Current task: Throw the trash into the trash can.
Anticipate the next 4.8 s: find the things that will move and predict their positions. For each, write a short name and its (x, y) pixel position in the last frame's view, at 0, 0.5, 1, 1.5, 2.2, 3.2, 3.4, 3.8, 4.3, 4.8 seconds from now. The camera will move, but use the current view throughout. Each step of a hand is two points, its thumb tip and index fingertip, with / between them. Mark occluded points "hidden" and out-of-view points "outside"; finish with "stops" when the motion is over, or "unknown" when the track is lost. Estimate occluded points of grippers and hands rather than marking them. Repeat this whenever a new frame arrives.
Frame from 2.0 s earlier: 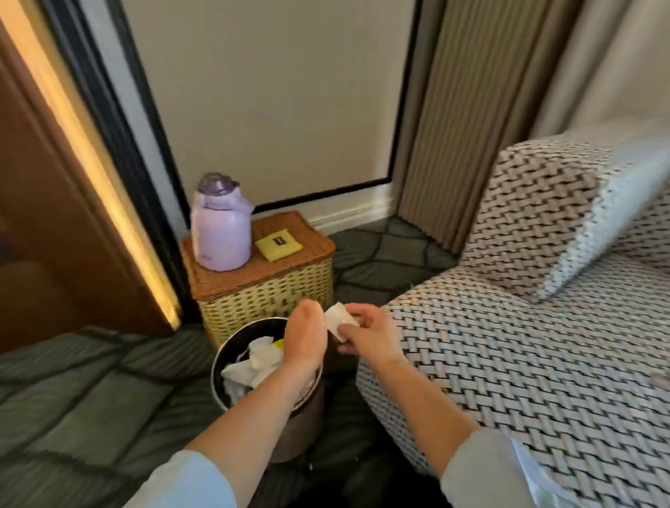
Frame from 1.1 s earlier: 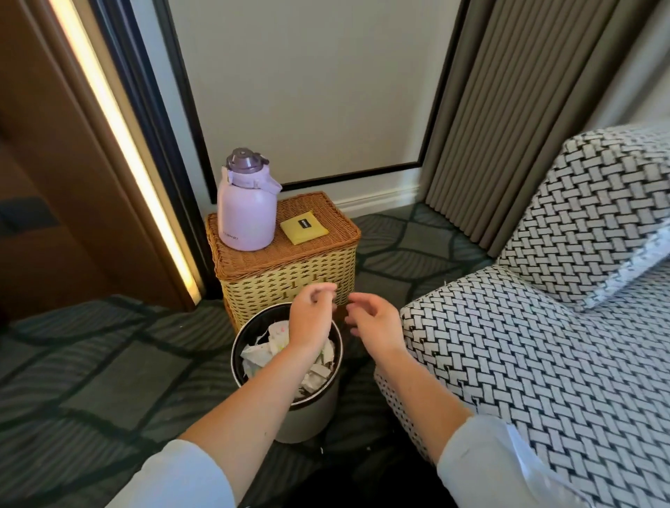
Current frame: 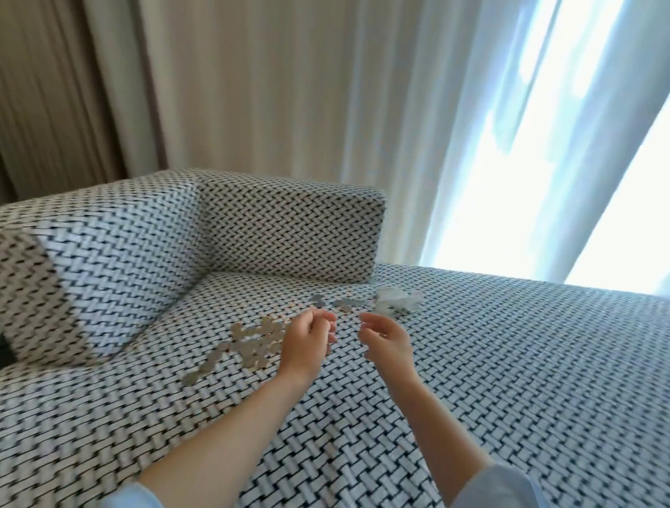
crumpled white tissue scraps: (398, 301) (398, 301) (395, 304) (389, 306) hidden (243, 320) (238, 320) (228, 320) (142, 335) outside
left hand: (319, 320)/(334, 321) (383, 316)/(383, 297) (379, 296)/(385, 307) (370, 292)/(372, 287) (391, 325)/(379, 329) (245, 320)/(246, 309) (247, 322)/(246, 309) (231, 314)/(229, 302) (154, 305)/(172, 328) outside
right hand: (360, 332)/(357, 316) (415, 317)/(413, 298) (410, 288)/(403, 279) (389, 300)/(388, 291) (391, 295)/(393, 323) (285, 317)/(285, 311) (286, 316)/(287, 320) (297, 303)/(297, 309) (200, 308)/(196, 325) outside

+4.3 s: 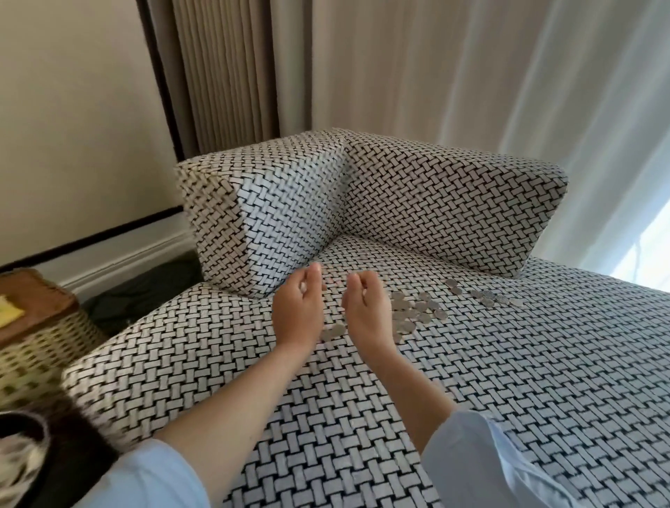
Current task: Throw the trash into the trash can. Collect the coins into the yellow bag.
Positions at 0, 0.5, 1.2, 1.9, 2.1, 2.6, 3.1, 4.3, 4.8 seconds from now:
crumpled white tissue scraps: (304, 286) (157, 368) outside hidden hidden hidden hidden hidden hidden
yellow zip pouch: (7, 311) (7, 311) (7, 311) (3, 321) (6, 323) (19, 318) (127, 328) (264, 304) (251, 348)
left hand: (316, 261)/(326, 285) (13, 340)/(42, 347) outside outside outside outside (53, 297)/(47, 304) (238, 256)/(237, 261) (231, 296)/(217, 300)
right hand: (351, 272)/(345, 288) (87, 331)/(77, 353) outside outside outside outside/(3, 281) (97, 291)/(82, 296) (271, 260)/(276, 264) (315, 312)/(320, 307)

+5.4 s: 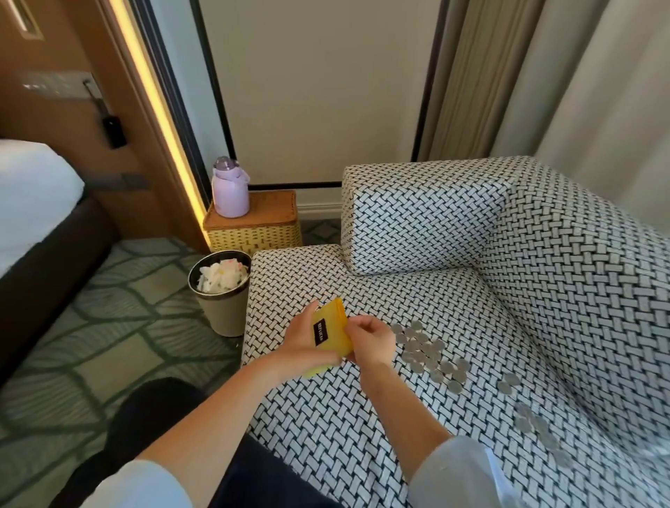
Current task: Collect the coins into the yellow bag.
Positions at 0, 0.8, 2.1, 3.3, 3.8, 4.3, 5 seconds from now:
yellow zip pouch: (331, 331) (324, 320) (337, 327) (359, 323) (360, 323) (360, 325) (357, 328)
silver coin: hidden (358, 320) (367, 335) hidden hidden hidden hidden
left hand: (342, 360)/(318, 300) (341, 347)/(316, 298) (346, 351)/(324, 303) (374, 356)/(353, 304) (372, 355)/(352, 305) (372, 357)/(353, 304) (368, 360)/(352, 309)
right hand: (349, 332)/(346, 323) (364, 320)/(361, 309) (370, 333)/(364, 330) (386, 327)/(384, 316) (386, 328)/(383, 324) (392, 336)/(378, 339) (385, 314)/(376, 314)

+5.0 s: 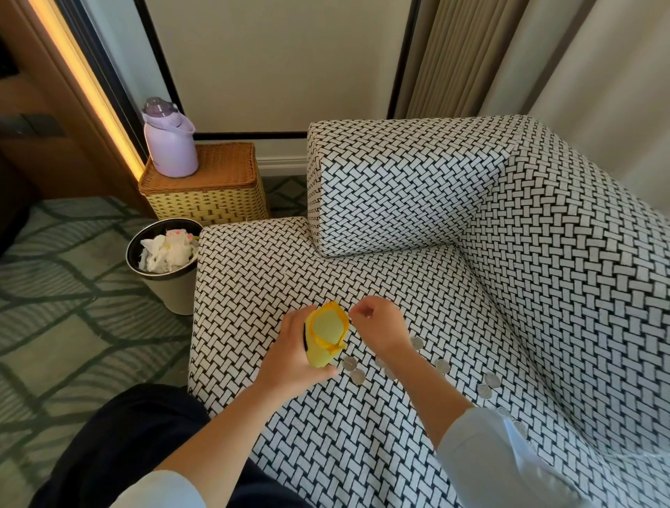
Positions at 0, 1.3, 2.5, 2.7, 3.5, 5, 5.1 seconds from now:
yellow zip pouch: (326, 333) (337, 348) (362, 325) (360, 332) (350, 333) (351, 331) (353, 327)
small bunch of silver coins: hidden hidden hidden (388, 346) (376, 342) hidden (365, 328)
left hand: (337, 370)/(319, 309) (346, 384)/(328, 319) (360, 366)/(355, 300) (357, 369)/(352, 302) (358, 368)/(346, 304) (356, 361)/(344, 304) (365, 357)/(350, 301)
right hand: (358, 314)/(348, 315) (345, 342)/(343, 326) (398, 341)/(392, 315) (393, 353)/(380, 343) (387, 342)/(376, 344) (375, 314)/(373, 310) (367, 312)/(366, 313)

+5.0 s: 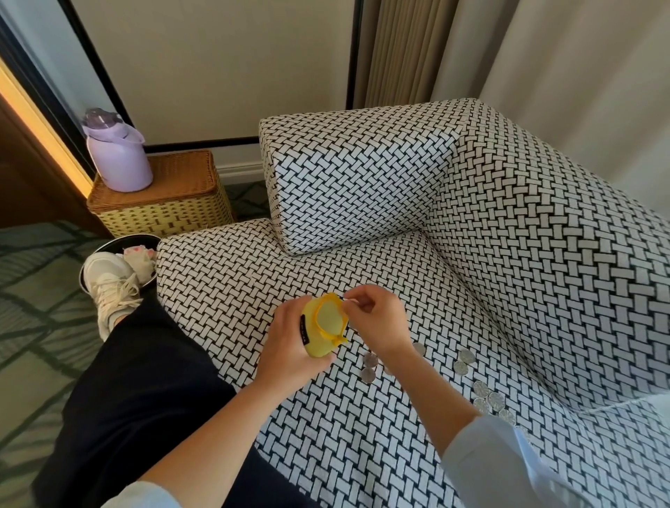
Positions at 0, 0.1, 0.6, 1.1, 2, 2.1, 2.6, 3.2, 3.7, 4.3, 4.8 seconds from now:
yellow zip pouch: (323, 325) (325, 321) (325, 321) (329, 324) (330, 330) (332, 331) (342, 337) (340, 339) stops
silver coin: hidden hidden (356, 323) (356, 324) (361, 298) (353, 300) hidden hidden hidden hidden hidden
silver coin: hidden hidden hidden hidden hidden hidden hidden (368, 343) (367, 341) (360, 348) (355, 317)
left hand: (332, 355)/(313, 299) (340, 350)/(319, 295) (342, 350)/(317, 298) (344, 354)/(315, 299) (344, 362)/(321, 307) (345, 363)/(323, 308) (354, 369)/(334, 314) (352, 370)/(331, 314) (350, 372)/(330, 314) (349, 373)/(321, 311) (346, 371)/(326, 315)
right hand: (345, 305)/(342, 300) (336, 304)/(335, 304) (354, 319)/(357, 302) (358, 321)/(350, 319) (358, 299)/(355, 295) (348, 302)/(345, 295) (369, 348)/(373, 328) (358, 351)/(362, 343) (369, 352)/(364, 345) (367, 359)/(356, 342) (352, 320)/(358, 318)

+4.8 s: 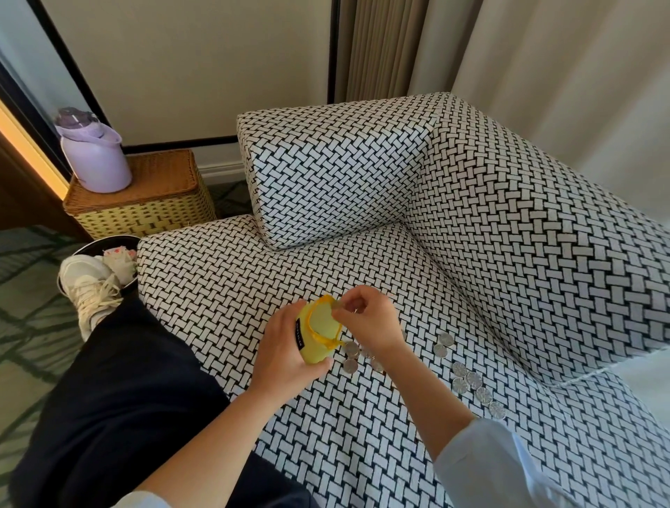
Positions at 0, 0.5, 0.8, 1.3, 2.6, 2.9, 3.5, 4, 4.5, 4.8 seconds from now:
yellow zip pouch: (318, 329) (326, 337) (326, 338) (326, 337) (332, 344) (335, 344) (347, 346) (357, 346) stops
small bunch of silver coins: hidden (353, 350) (354, 348) (354, 351) (354, 371) (369, 350) (374, 322) hidden hidden hidden
left hand: (329, 358)/(308, 305) (335, 368)/(322, 315) (336, 370)/(322, 314) (337, 371)/(319, 312) (349, 382)/(328, 319) (350, 381)/(330, 319) (360, 377)/(337, 312) (375, 382)/(350, 321) stops
right hand: (333, 308)/(339, 305) (354, 343)/(350, 336) (359, 347)/(346, 344) (361, 356)/(346, 351) (349, 374)/(351, 367) (370, 352)/(368, 338) (371, 332)/(378, 328) (398, 361)/(395, 348) (393, 366)/(389, 358) (380, 374)/(372, 358)

